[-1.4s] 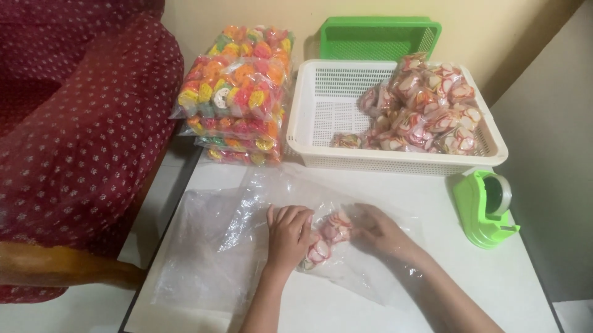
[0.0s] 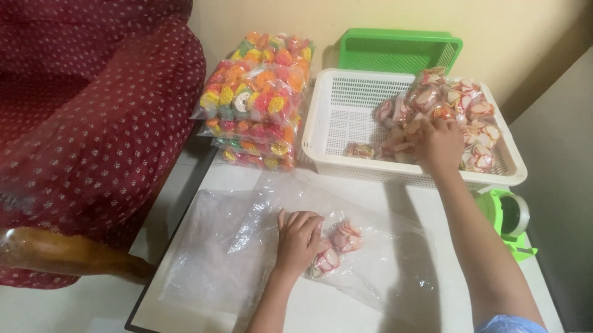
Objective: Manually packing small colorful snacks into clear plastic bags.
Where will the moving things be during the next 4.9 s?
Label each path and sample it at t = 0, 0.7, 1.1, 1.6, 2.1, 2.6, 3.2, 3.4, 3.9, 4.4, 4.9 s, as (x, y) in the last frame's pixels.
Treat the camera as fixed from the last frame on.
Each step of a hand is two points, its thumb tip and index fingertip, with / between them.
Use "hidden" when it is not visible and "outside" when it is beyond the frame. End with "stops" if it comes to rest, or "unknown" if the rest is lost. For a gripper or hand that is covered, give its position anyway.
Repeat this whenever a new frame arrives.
small packet of red-edged white chips: (434, 125) (458, 264) (382, 260) (342, 229) (348, 218) stops
small packet of red-edged white chips: (457, 137) (457, 137) (457, 137) (457, 137) (457, 137) (454, 133) (460, 134) (476, 165) (453, 277) (380, 257) (351, 248)
small packet of red-edged white chips: (347, 237) (347, 237) (347, 237) (316, 212) (310, 209) stops
right hand: (425, 140)/(421, 122) (457, 271)/(456, 257) (376, 262)/(369, 248) (348, 255)/(349, 238) (455, 247)/(440, 244) (461, 144)/(466, 119) (456, 139)/(469, 126) (472, 170)/(487, 156) (453, 275)/(447, 267) (372, 258)/(377, 246) (354, 262)/(360, 246)

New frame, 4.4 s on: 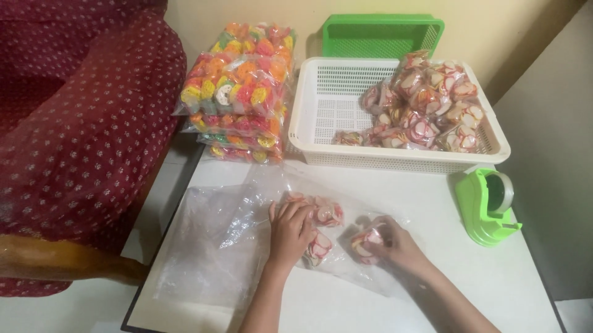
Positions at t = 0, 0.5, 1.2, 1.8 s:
small packet of red-edged white chips: (370, 242) (341, 235) (333, 221) (333, 221)
right hand: (362, 244)/(367, 231) (345, 249)/(350, 233) (359, 232)/(358, 220) (468, 167)/(467, 161)

